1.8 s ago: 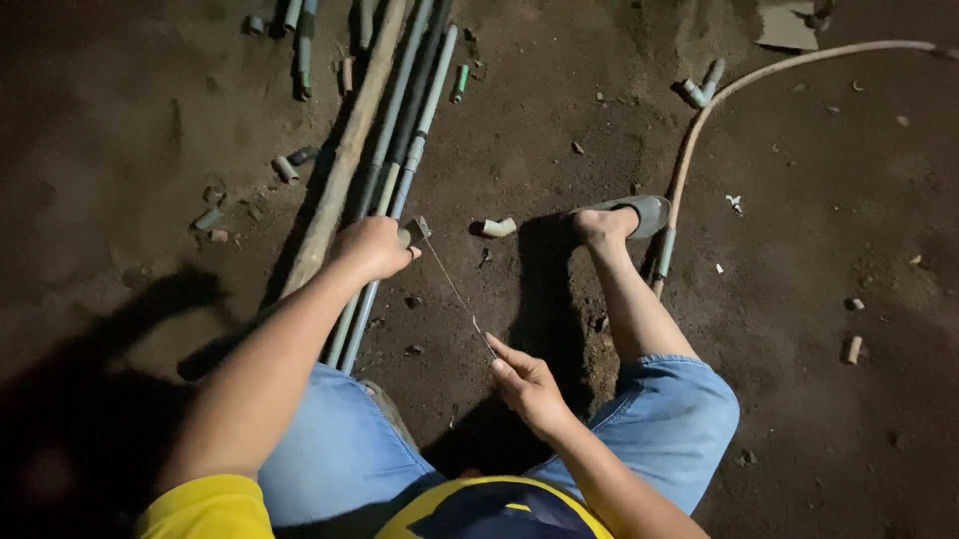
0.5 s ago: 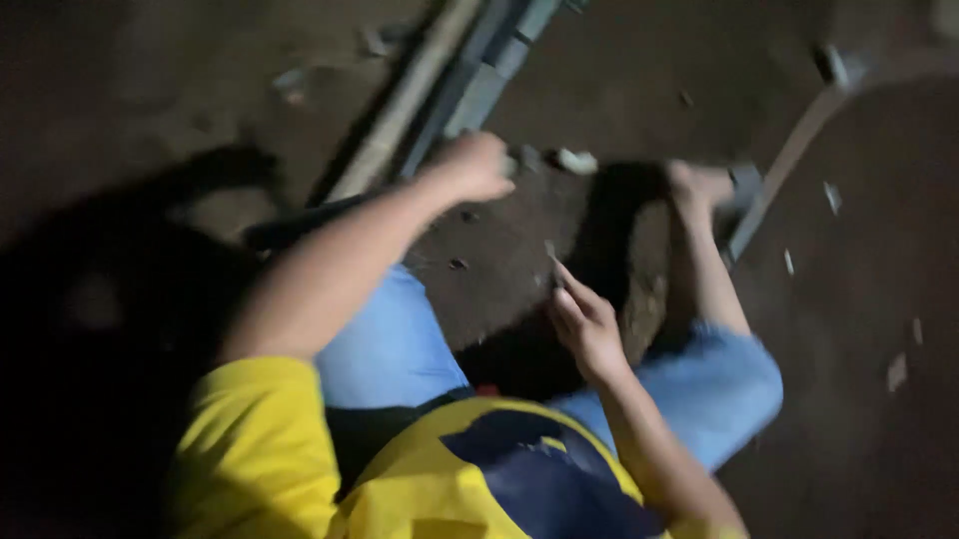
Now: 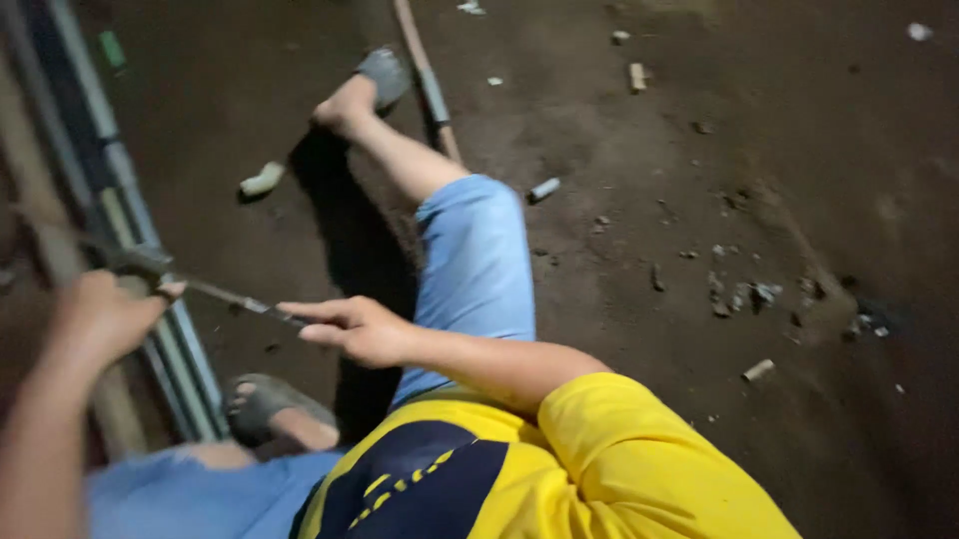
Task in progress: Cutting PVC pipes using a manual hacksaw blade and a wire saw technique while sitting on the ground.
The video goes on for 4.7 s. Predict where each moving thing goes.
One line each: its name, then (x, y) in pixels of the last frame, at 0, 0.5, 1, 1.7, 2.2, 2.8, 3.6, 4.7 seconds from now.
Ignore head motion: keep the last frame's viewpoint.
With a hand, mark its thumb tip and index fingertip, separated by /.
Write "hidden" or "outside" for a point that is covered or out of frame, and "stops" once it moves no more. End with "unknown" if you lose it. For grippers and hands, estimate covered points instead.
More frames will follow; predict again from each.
hand saw blade with dark handle: (202, 289) (254, 192) (252, 163) (397, 148) (381, 157) (375, 144) (393, 160) (406, 169)
grey PVC pipe with coupling: (132, 281) (196, 197) (218, 171) (213, 163) (222, 186) (243, 215) stops
left hand: (168, 291)/(116, 311) (221, 204)/(196, 215) (223, 200)/(201, 210) (355, 155)/(345, 149) (356, 179)/(341, 170) (370, 195)/(351, 186) (376, 197)/(363, 187) (379, 182)/(368, 174)
right hand: (312, 333)/(288, 310) (354, 295)/(334, 265) (339, 259)/(323, 237) (419, 216)/(413, 192) (403, 227)/(401, 207) (403, 221)/(400, 203) (416, 235)/(410, 211) (430, 234)/(424, 215)

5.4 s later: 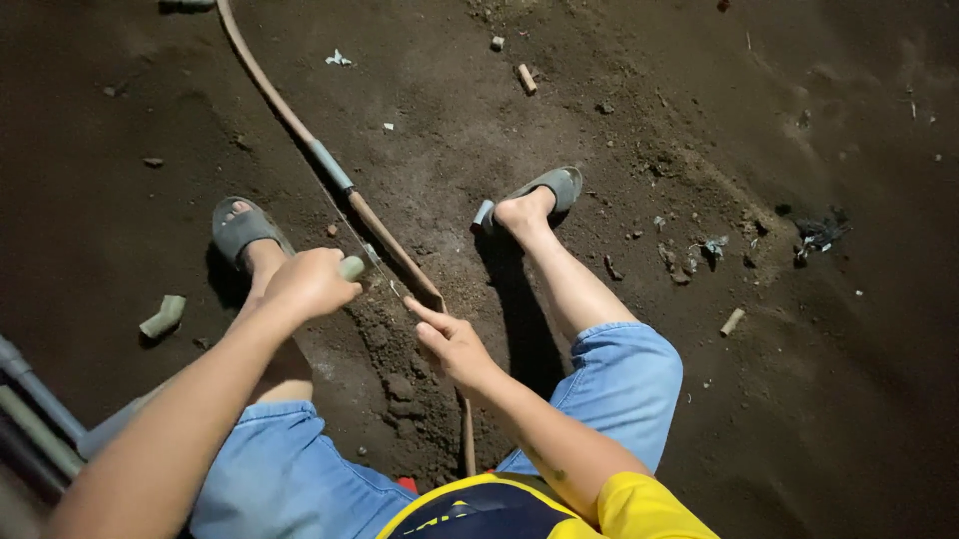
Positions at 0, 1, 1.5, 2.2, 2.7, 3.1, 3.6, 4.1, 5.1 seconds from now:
hand saw blade with dark handle: (375, 258) (371, 264) (371, 270) (367, 270) (379, 271) (379, 269) (414, 264) (426, 268) (376, 276)
grey PVC pipe with coupling: (202, 362) (193, 369) (192, 374) (190, 371) (201, 359) (206, 357) (228, 336) (236, 338) (205, 368)
left hand: (352, 287)/(328, 276) (357, 299)/(335, 289) (350, 297)/(330, 284) (343, 294)/(320, 286) (348, 282)/(328, 276) (352, 283)/(331, 273) (380, 270)/(363, 257) (379, 271)/(366, 253) (329, 277)/(312, 266)
right hand: (419, 337)/(406, 308) (415, 335)/(403, 307) (418, 345)/(405, 318) (415, 345)/(402, 320) (427, 337)/(414, 312) (430, 341)/(419, 316) (456, 334)/(447, 309) (466, 339)/(456, 313) (433, 333)/(417, 311)

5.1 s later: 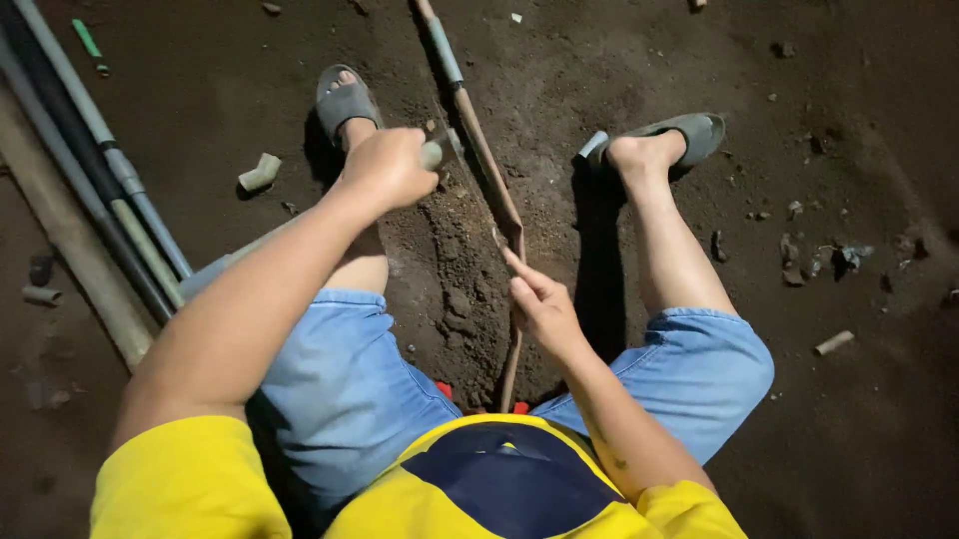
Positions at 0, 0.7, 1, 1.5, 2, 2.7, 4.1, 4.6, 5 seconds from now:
hand saw blade with dark handle: (479, 198) (466, 206) (469, 200) (464, 210) (460, 188) (472, 178) (479, 186) (481, 186) (482, 196)
grey PVC pipe with coupling: (292, 228) (280, 245) (295, 249) (289, 245) (282, 242) (279, 207) (286, 214) (293, 208) (293, 210)
left hand: (434, 182)/(419, 163) (408, 190)/(400, 178) (425, 199)/(411, 181) (427, 199)/(411, 177) (421, 193)/(404, 176) (427, 181)/(410, 162) (440, 193)/(417, 176) stops
right hand: (515, 277)/(506, 248) (506, 280)/(495, 251) (505, 278)/(494, 250) (504, 280)/(494, 254) (492, 270)/(483, 242) (493, 268)/(488, 240) (500, 273)/(494, 244) (501, 274)/(494, 245) (501, 281)/(496, 251)

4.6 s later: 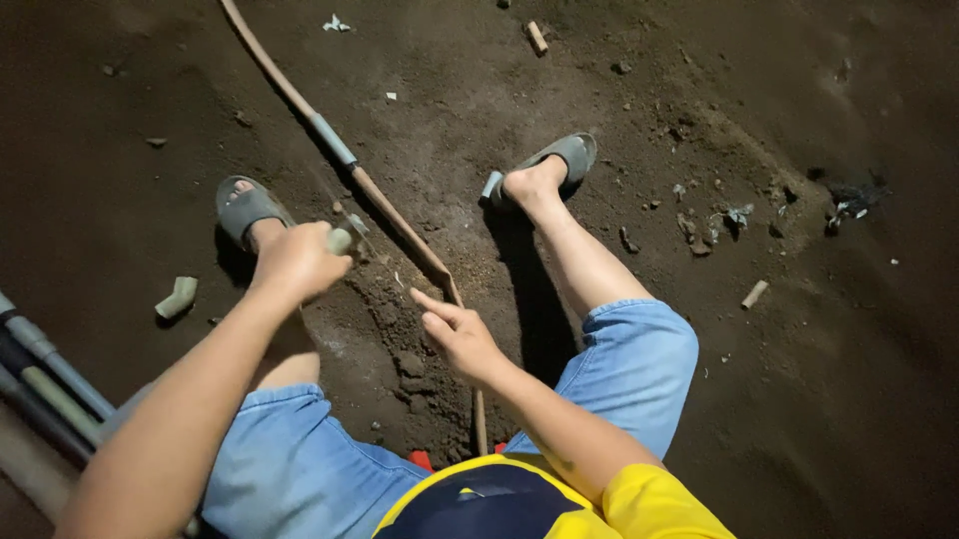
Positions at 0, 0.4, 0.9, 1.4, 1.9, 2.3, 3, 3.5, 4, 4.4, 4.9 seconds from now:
hand saw blade with dark handle: (381, 252) (385, 260) (377, 279) (391, 249) (386, 252) (393, 255) (397, 254) (382, 258) (396, 272) (396, 262) (406, 247)
grey PVC pipe with coupling: (210, 334) (209, 336) (203, 346) (220, 332) (212, 327) (214, 319) (236, 333) (222, 327) (222, 330) (221, 317) (239, 320)
left hand: (345, 265)/(321, 257) (346, 267)/(323, 258) (338, 271)/(315, 264) (360, 264)/(339, 253) (348, 251)/(324, 248) (347, 246)/(327, 240) (362, 265)/(341, 254) (342, 262)/(325, 256) (353, 260)/(332, 253) (353, 254)/(335, 241) (370, 257)/(351, 233)
right hand: (427, 323)/(414, 299) (430, 330)/(416, 304) (433, 337)/(418, 314) (436, 319)/(423, 294) (440, 320)/(425, 294) (443, 320)/(429, 294) (443, 324)/(428, 298) (436, 323)/(422, 299) (445, 328)/(432, 304) (445, 321)/(430, 297) (448, 310)/(434, 288)

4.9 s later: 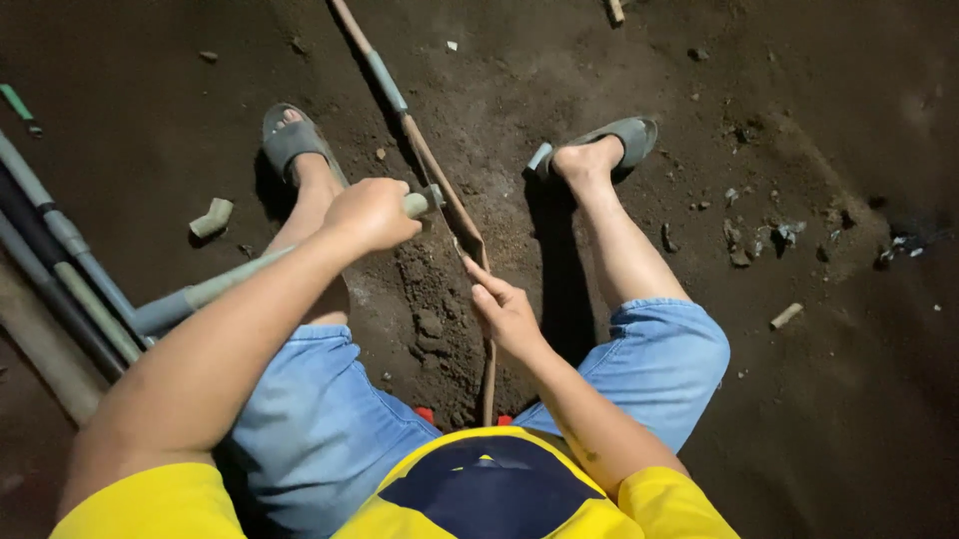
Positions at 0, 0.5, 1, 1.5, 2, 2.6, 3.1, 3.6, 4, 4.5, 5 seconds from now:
hand saw blade with dark handle: (447, 222) (439, 230) (434, 228) (425, 230) (423, 239) (433, 272) (433, 260) (420, 249) (420, 257) (422, 245) (395, 250)
grey PVC pipe with coupling: (270, 262) (253, 271) (242, 269) (243, 279) (257, 293) (257, 305) (252, 331) (238, 321) (224, 325) (219, 334) (209, 339)
left hand: (409, 225)/(393, 197) (400, 228)/(380, 206) (399, 229)/(377, 213) (379, 227)/(357, 215) (380, 244)/(360, 238) (369, 248)/(360, 238) (389, 242)/(375, 256) (374, 258)/(362, 235) (366, 237)/(350, 240) (361, 247)/(338, 232) (367, 249)/(334, 244)
right hand: (475, 293)/(465, 268) (471, 310)/(463, 282) (470, 308)/(461, 280) (466, 307)/(455, 278) (457, 305)/(441, 284) (470, 325)/(456, 318) (469, 316)/(456, 310) (463, 312)/(448, 290) (461, 325)/(446, 304) (475, 323)/(457, 295) (474, 330)/(440, 287)

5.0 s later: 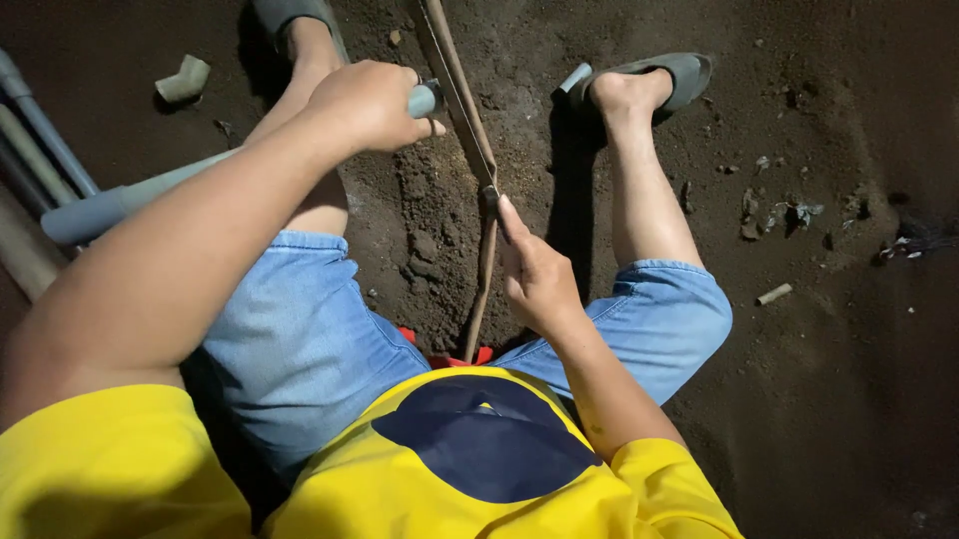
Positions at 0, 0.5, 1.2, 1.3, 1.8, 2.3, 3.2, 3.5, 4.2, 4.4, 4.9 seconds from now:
grey PVC pipe with coupling: (228, 159) (239, 154) (247, 162) (245, 162) (218, 154) (234, 162) (231, 156) (236, 154) (239, 150) (249, 149) (239, 141)
left hand: (431, 130)/(396, 110) (404, 108)/(393, 85) (421, 120)/(400, 101) (416, 118)/(394, 98) (409, 123)/(390, 101) (421, 129)/(396, 107) (419, 123)/(397, 100) (427, 124)/(401, 103) (427, 118)/(405, 96) (432, 124)/(410, 102) (435, 121)/(407, 100)
right hand: (515, 260)/(504, 201) (517, 270)/(506, 208) (505, 261)/(503, 200) (506, 265)/(503, 205) (502, 274)/(495, 202) (499, 265)/(497, 197) (497, 260)/(498, 197) (501, 264)/(502, 199) (503, 252)/(505, 190) stops

